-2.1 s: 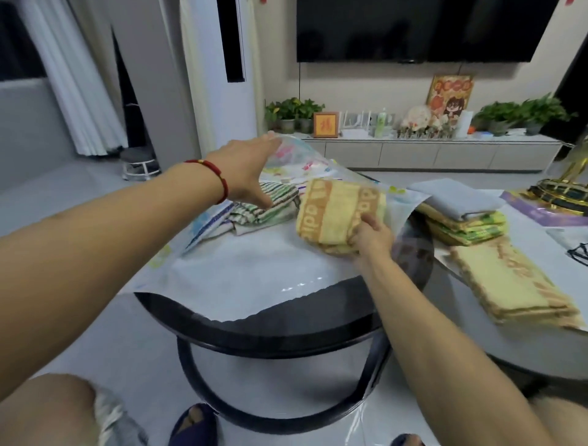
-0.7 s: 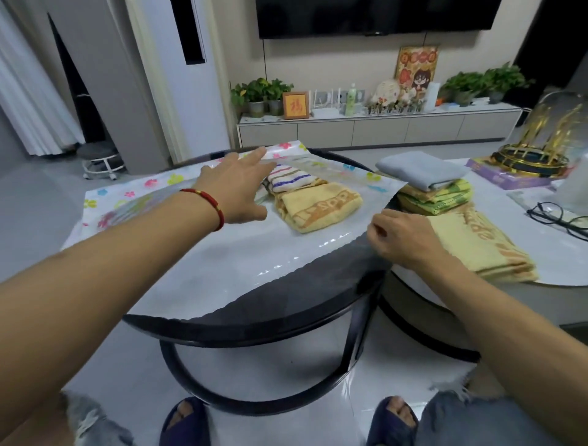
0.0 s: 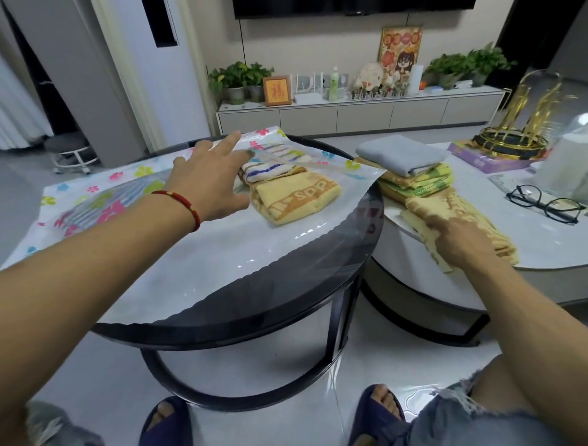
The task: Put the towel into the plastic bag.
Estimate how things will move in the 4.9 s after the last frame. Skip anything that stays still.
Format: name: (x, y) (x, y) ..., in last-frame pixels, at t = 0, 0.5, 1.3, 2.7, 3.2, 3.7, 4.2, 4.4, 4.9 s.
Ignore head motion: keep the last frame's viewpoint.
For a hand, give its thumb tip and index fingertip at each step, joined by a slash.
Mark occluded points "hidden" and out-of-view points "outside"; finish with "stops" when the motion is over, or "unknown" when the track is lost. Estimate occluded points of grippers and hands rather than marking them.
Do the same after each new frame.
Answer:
flower-print plastic bag: (188, 193) (178, 195) (190, 188) (208, 190) (207, 190) (172, 214) (180, 181) (183, 188) (189, 197)
yellow lettered towel: (459, 230) (420, 237) (216, 222) (226, 222) stops
gray-blue towel: (401, 154) (401, 154) (401, 154) (399, 150) (406, 126) (363, 205) (155, 199) (150, 237) (141, 248)
left hand: (246, 195)/(250, 152) (223, 203)/(237, 159) (161, 176)/(158, 127) (266, 189)/(273, 163) (252, 197)/(258, 164) (161, 228)/(168, 181) (99, 202)/(101, 107) (106, 204)/(112, 119) (116, 212)/(122, 133)
right hand: (444, 236)/(426, 221) (435, 204)/(404, 202) (206, 253)/(218, 235) (386, 166)/(387, 167) (425, 149)/(422, 147) (375, 158)/(367, 161) (169, 209)/(169, 197) (140, 271)/(134, 266) (154, 272)/(143, 258)

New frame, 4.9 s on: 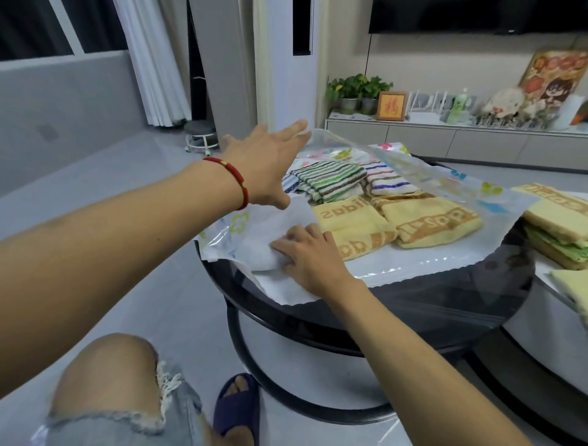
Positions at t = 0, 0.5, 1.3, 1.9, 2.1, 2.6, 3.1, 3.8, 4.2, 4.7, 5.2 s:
flower-print plastic bag: (345, 202) (349, 206) (333, 199) (337, 202) (354, 207) (357, 203) (351, 206) (363, 203) (344, 200) (354, 197) (355, 198)
yellow lettered towel: (575, 290) (575, 290) outside outside (577, 337) (427, 206) (443, 213) stops
yellow lettered towel: (559, 210) (559, 210) (559, 210) (559, 210) (559, 210) (559, 210) (559, 210) (569, 195) outside (396, 223) (352, 211)
left hand: (281, 201)/(304, 133) (288, 220)/(311, 152) (385, 236)/(398, 201) (377, 216)/(395, 174) (380, 195)/(396, 147) (384, 184)/(397, 136) (416, 191)/(432, 156) (423, 203)/(436, 162) (383, 212)/(390, 169) (354, 168)/(354, 127) (357, 175)/(365, 136)
right hand: (284, 261)/(276, 245) (302, 236)/(297, 225) (574, 300)/(577, 305) outside outside/(565, 276) (438, 225)/(447, 214) (582, 197)/(573, 204) (587, 216)/(587, 211) outside (404, 196)/(402, 183) (352, 234)/(347, 221)

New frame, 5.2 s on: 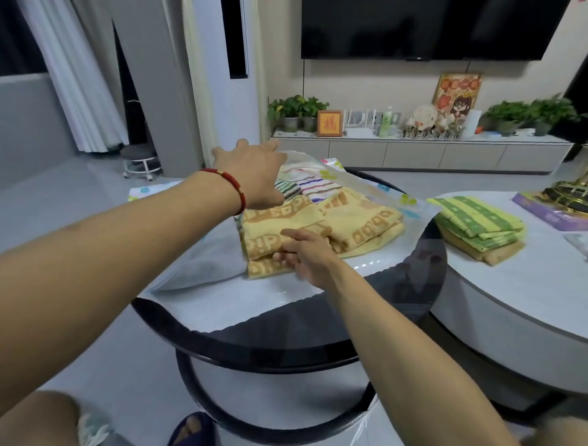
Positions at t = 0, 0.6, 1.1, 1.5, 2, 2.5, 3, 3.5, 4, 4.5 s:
flower-print plastic bag: (280, 216) (281, 212) (293, 212) (282, 211) (251, 220) (265, 206) (278, 217) (279, 209) (293, 209) (276, 222)
yellow lettered towel: (283, 228) (289, 242) stops
green patterned towel: (476, 216) (472, 214) (473, 213) (486, 214) (426, 308) (209, 210) (217, 253) stops
green patterned towel: (482, 238) (482, 238) (482, 238) (482, 238) (482, 238) (482, 238) (482, 238) (477, 221) (477, 218) (503, 255)
left hand: (278, 195)/(283, 158) (344, 225)/(354, 198) (348, 217)/(355, 192) (332, 217)/(342, 192) (231, 270)/(243, 234) (180, 224)/(194, 152) (247, 226)/(253, 172) (347, 228)/(355, 196) (340, 215)/(337, 192) (326, 194)/(345, 143)
right hand: (286, 250)/(282, 238) (470, 232)/(472, 239) (464, 224)/(466, 227) (504, 217)/(498, 214) (434, 263)/(418, 260) (230, 215)/(224, 203) (285, 262)/(272, 263) (470, 253)/(466, 244) (461, 233)/(464, 237) (512, 215)/(507, 223)

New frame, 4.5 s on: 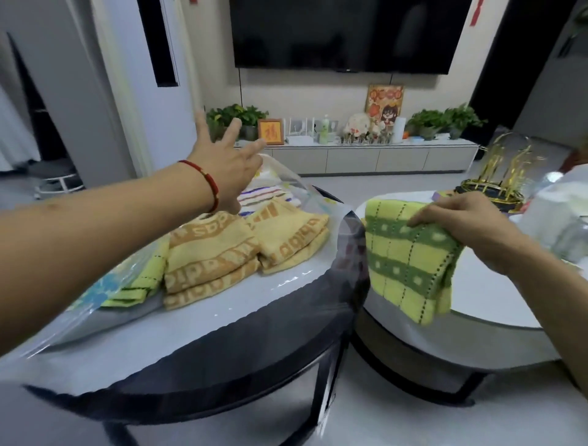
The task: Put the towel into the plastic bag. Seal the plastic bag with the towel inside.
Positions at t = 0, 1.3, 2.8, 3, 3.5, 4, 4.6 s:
flower-print plastic bag: (188, 244) (206, 241) (170, 237) (170, 243) (170, 242) (170, 244) (171, 248)
green patterned towel: (411, 256) (263, 218) (263, 218) (263, 218) (263, 218) (252, 222) (249, 225)
plain tan towel: hidden (400, 231) (170, 215) (175, 225) stops
left hand: (242, 209)/(258, 154) (290, 226)/(287, 179) (115, 213)/(143, 134) (135, 233)/(160, 165) (181, 291)/(195, 244) (174, 273)/(183, 217) (196, 324)/(205, 261)
right hand: (413, 217)/(410, 225) (383, 250)/(386, 247) (200, 223)/(193, 212) (197, 250)/(197, 234) (332, 242)/(313, 228) (239, 272)/(238, 250) (287, 277)/(296, 282)

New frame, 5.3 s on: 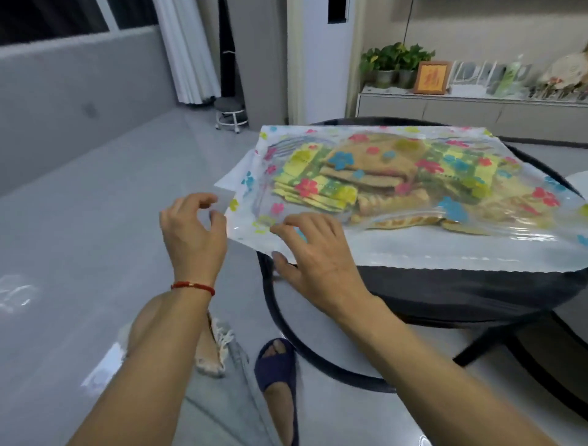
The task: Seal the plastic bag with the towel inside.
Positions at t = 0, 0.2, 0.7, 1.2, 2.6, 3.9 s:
flower-print plastic bag: (390, 184) (373, 181) (364, 182) (392, 190) (391, 184) (388, 189)
left hand: (212, 214)/(216, 202) (218, 229)/(228, 232) (221, 224)/(225, 234) (213, 224)/(217, 237) (332, 235)/(342, 225) (399, 252)/(407, 249)
right hand: (283, 250)/(282, 229) (230, 250)/(231, 230) (256, 233)/(257, 239) (345, 238)/(347, 240) (474, 248)/(471, 240) outside

